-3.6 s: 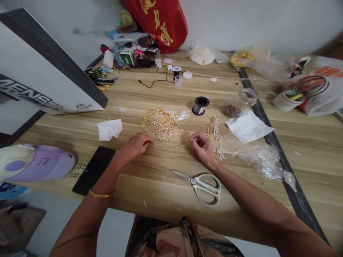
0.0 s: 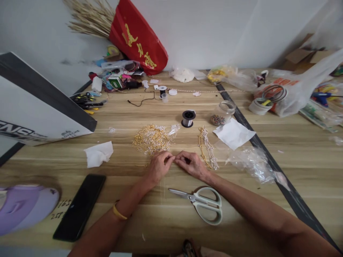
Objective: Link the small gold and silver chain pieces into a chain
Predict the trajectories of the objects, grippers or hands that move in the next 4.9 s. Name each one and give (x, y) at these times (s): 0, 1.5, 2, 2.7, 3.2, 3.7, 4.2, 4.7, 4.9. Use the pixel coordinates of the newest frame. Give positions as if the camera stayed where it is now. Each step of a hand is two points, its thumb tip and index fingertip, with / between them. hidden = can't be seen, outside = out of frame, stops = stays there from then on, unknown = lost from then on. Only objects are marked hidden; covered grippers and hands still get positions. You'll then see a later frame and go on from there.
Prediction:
small gold chain piece: hidden hidden hidden hidden hidden (148, 147) (156, 146) (162, 146) (167, 148)
left hand: (174, 157)/(172, 161) (172, 192)/(179, 181) (144, 149)/(145, 152) (145, 148)/(146, 150) (147, 150)/(148, 152) (148, 149)/(147, 146) (157, 149)/(156, 144) (165, 147)/(165, 147) (169, 149)/(167, 149)

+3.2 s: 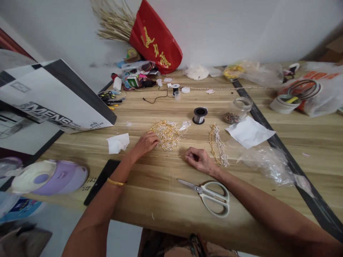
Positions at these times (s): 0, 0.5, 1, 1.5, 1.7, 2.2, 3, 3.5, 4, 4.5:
small gold chain piece: hidden (159, 139) (167, 138) (173, 138) (177, 141) stops
left hand: (158, 142)/(159, 144) (160, 140)/(159, 138) (168, 140)/(167, 136) (176, 139)/(175, 140) (179, 141)/(177, 142) (180, 143)/(177, 144) (179, 143)/(180, 139) (180, 144)/(178, 143) (177, 142)/(175, 142) (177, 144)/(176, 143)

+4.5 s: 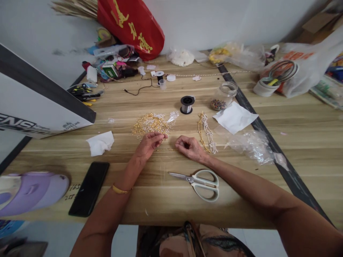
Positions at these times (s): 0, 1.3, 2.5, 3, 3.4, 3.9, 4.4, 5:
small gold chain piece: (166, 136) (172, 143) (173, 142) (173, 141) (174, 141) (174, 141) hidden hidden
left hand: (164, 137)/(164, 137) (172, 143)/(172, 141) stops

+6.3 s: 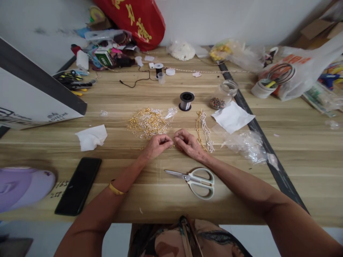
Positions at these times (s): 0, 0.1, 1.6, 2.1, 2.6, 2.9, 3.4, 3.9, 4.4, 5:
left hand: (174, 143)/(172, 145) (173, 143)/(171, 145) (170, 143)/(167, 147) (171, 145)/(168, 148) (172, 147)/(167, 151) (173, 147)/(167, 150) (172, 144)/(169, 149) stops
right hand: (176, 140)/(176, 140) (175, 140)/(175, 139) (176, 141)/(175, 143) (175, 142)/(175, 144) (174, 145)/(172, 145) (174, 145)/(171, 146) (177, 142)/(174, 136) (174, 143)/(170, 142) (174, 143)/(172, 143) (173, 146)/(171, 145)

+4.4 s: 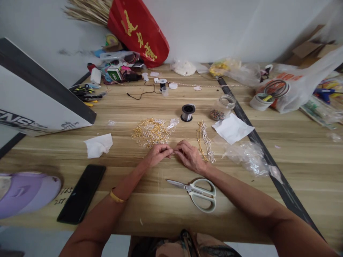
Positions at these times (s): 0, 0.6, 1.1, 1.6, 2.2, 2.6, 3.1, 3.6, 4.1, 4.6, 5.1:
left hand: (174, 151)/(171, 156) (173, 153)/(171, 155) (172, 153)/(171, 156) (171, 152)/(172, 153) (172, 151)/(173, 153) (171, 151)/(172, 153) (173, 150)/(172, 152) (173, 149)/(171, 151) (173, 150)/(169, 152) (175, 150)/(170, 149) (175, 153)/(173, 151)
right hand: (176, 152)/(174, 152) (175, 155)/(173, 154) (175, 156)/(173, 155) (173, 155)/(170, 151) (174, 150)/(171, 151) (174, 150)/(173, 153) (175, 149)/(175, 152) (177, 146)/(177, 148) (176, 147)/(176, 151) (175, 148)/(175, 152) (176, 152)/(175, 156)

